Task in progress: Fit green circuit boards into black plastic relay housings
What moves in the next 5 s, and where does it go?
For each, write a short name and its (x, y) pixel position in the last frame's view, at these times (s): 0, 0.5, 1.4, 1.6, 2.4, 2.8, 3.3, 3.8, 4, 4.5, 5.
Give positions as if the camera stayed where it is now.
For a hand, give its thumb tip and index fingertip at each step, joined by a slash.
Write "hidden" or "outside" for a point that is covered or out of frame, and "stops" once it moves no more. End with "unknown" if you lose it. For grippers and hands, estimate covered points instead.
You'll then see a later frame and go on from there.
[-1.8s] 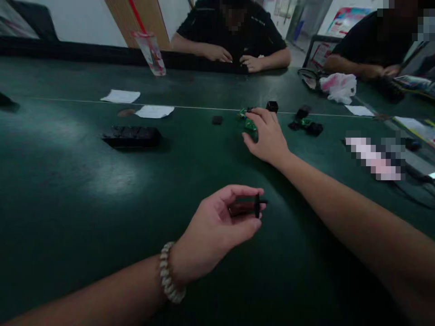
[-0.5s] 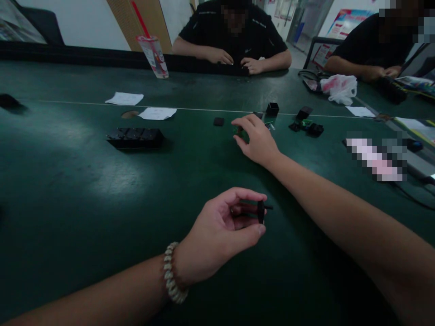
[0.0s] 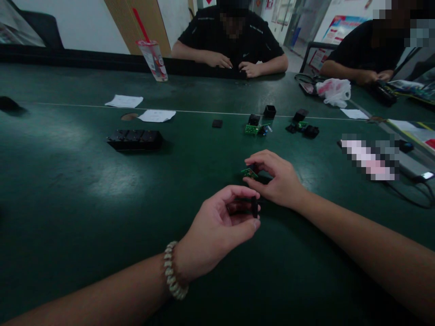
black pronged plug cap: (255, 207) (253, 205) (254, 204) (255, 205) (256, 209) (255, 208) (253, 198) (252, 194) (252, 194) (255, 197) (255, 198)
small green circuit board: (249, 172) (252, 172) (253, 143) (244, 137) stops
flat black square cover: (217, 123) (217, 123) (217, 123) (217, 123) (218, 129) (244, 176) (265, 190) (264, 192) (264, 194) (270, 184) (269, 172)
left hand: (265, 224)/(258, 197) (264, 220)/(256, 195) (263, 221)/(260, 195) (265, 223)/(261, 195) (266, 227)/(261, 199) (266, 226)/(261, 200) (264, 210)/(258, 188) (256, 199)/(254, 183) (262, 204)/(259, 184) stops
right hand: (247, 179)/(243, 166) (246, 177)/(244, 166) (240, 143)/(243, 147) (234, 136)/(239, 139) (221, 137)/(213, 136) (251, 174)/(238, 168) (266, 195)/(264, 179) (267, 202)/(268, 196) (266, 208)/(269, 196) (272, 191)/(270, 180) (268, 174)/(268, 171)

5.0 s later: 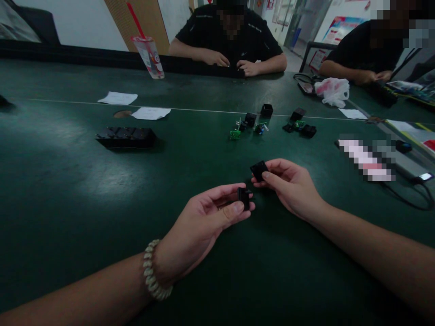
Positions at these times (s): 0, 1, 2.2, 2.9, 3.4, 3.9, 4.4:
black pronged plug cap: (244, 198) (251, 212) (250, 212) (240, 199) stops
small green circuit board: (235, 135) (235, 135) (241, 142) (253, 191) (247, 196) (251, 189) (240, 133)
flat black square cover: (259, 171) (242, 133) hidden (245, 134) stops
left hand: (249, 205)/(249, 187) (259, 228)/(258, 201) (259, 230)/(256, 202) (250, 210)/(244, 191) (247, 207)/(242, 188) (246, 205)/(240, 186) (247, 207)/(242, 189)
right hand: (259, 174)/(260, 170) (236, 133)/(229, 126) (243, 144)/(236, 136) (256, 203)/(252, 175) (252, 212)/(247, 194) (255, 201)/(257, 180) (235, 145)/(238, 129)

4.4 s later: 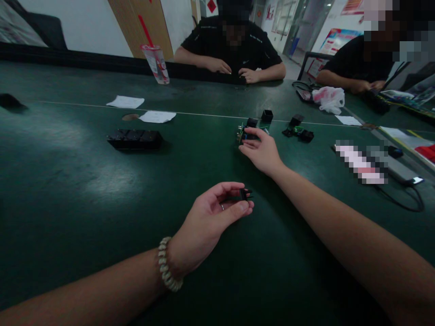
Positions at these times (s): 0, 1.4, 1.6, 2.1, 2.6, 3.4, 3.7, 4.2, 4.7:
green circuit board with blue part: (298, 131) (262, 178) (258, 181) (249, 193) (254, 157) (248, 135) stops
black plastic housing: (306, 137) (306, 137) (306, 137) (306, 137) (306, 137) (298, 137) (285, 146) (257, 187) (249, 197)
right hand: (239, 148)/(241, 134) (273, 168)/(260, 169) (264, 186)/(254, 169) (258, 205)/(256, 183) (246, 158)/(255, 150) (290, 131)/(288, 132) (289, 130)/(283, 138) (266, 191)/(257, 177) (254, 214)/(249, 184)

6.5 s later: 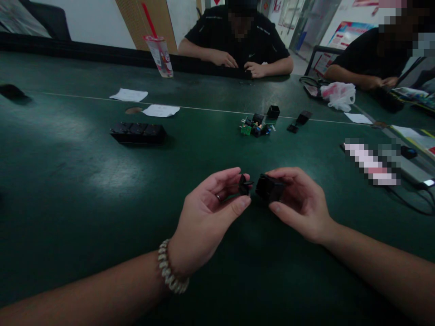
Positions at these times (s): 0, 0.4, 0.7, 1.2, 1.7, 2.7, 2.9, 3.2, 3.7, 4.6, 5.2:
black plastic housing: (269, 188) (268, 183) (265, 149) (256, 133) stops
black plastic housing: (304, 118) (304, 118) (304, 118) (304, 118) (300, 121) (260, 184) (259, 186) (259, 191) (263, 188) (268, 167) (271, 127)
left hand: (254, 199)/(243, 173) (251, 194)/(241, 174) (254, 196)/(245, 176) (254, 197)/(246, 179) (255, 198)/(248, 179) (256, 198)/(250, 181) stops
right hand: (266, 208)/(269, 180) (261, 201)/(268, 172) (255, 156)/(263, 144) (303, 127)/(306, 113) (297, 128)/(298, 116) (264, 199)/(266, 166) (264, 205)/(262, 173) (265, 214)/(262, 181) (270, 207)/(267, 172) (269, 179)/(275, 154) (270, 138)/(277, 126)

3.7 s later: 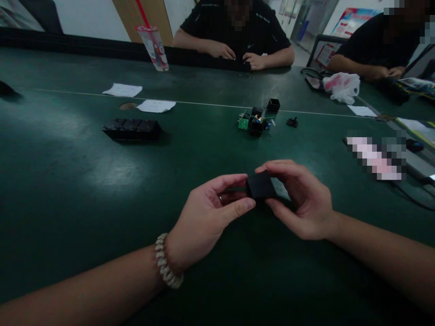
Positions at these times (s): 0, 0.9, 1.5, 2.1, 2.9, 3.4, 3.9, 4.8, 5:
black plastic housing: (261, 186) (267, 163) (270, 121) (277, 139) stops
small black plastic cap: (292, 122) (292, 122) (292, 122) (292, 122) (292, 122) (300, 123) (291, 131) (261, 197) (260, 196)
left hand: (259, 203)/(252, 178) (255, 196)/(249, 177) (255, 195)/(249, 179) (255, 196)/(250, 179) (255, 196)/(250, 180) (254, 197)/(250, 181) (254, 195)/(250, 180) (256, 202)/(248, 177) (256, 201)/(247, 177)
right hand: (269, 205)/(266, 168) (268, 176)/(275, 149) (270, 133)/(278, 120) (312, 122)/(316, 109) (292, 127)/(293, 119) (298, 124)/(295, 119) (284, 134)/(280, 125) (262, 215)/(263, 186) (260, 214)/(263, 185)

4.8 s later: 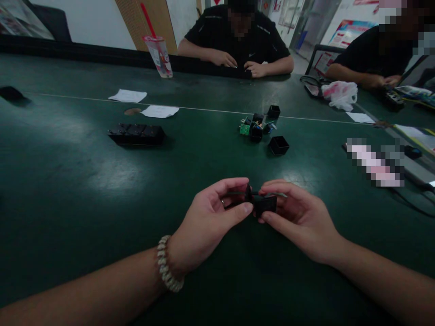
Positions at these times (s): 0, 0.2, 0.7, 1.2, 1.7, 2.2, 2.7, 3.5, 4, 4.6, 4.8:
black plastic housing: (278, 145) (278, 145) (278, 145) (280, 133) stops
small black plastic cap: (264, 203) (263, 202) (277, 157) (274, 141) (267, 137) stops
green circuit board with capacitors: (268, 128) (268, 128) (268, 128) (268, 128) (268, 126) (269, 125) (274, 119) (261, 198) (263, 195) (271, 188) (276, 178)
left hand: (258, 207)/(250, 183) (259, 206)/(249, 182) (259, 204)/(251, 182) (260, 204)/(252, 184) (260, 204)/(252, 185) (260, 206)/(252, 187) (258, 204)/(251, 185) (252, 198)/(245, 182) stops
right hand: (264, 220)/(265, 192) (263, 219)/(265, 191) (272, 160)/(274, 150) (278, 147)/(279, 129) (278, 146)/(272, 139) (269, 125)/(265, 121) (272, 127)/(273, 108) (266, 203)/(262, 178) (268, 201)/(267, 192) (277, 187)/(269, 179) (280, 174)/(272, 171)

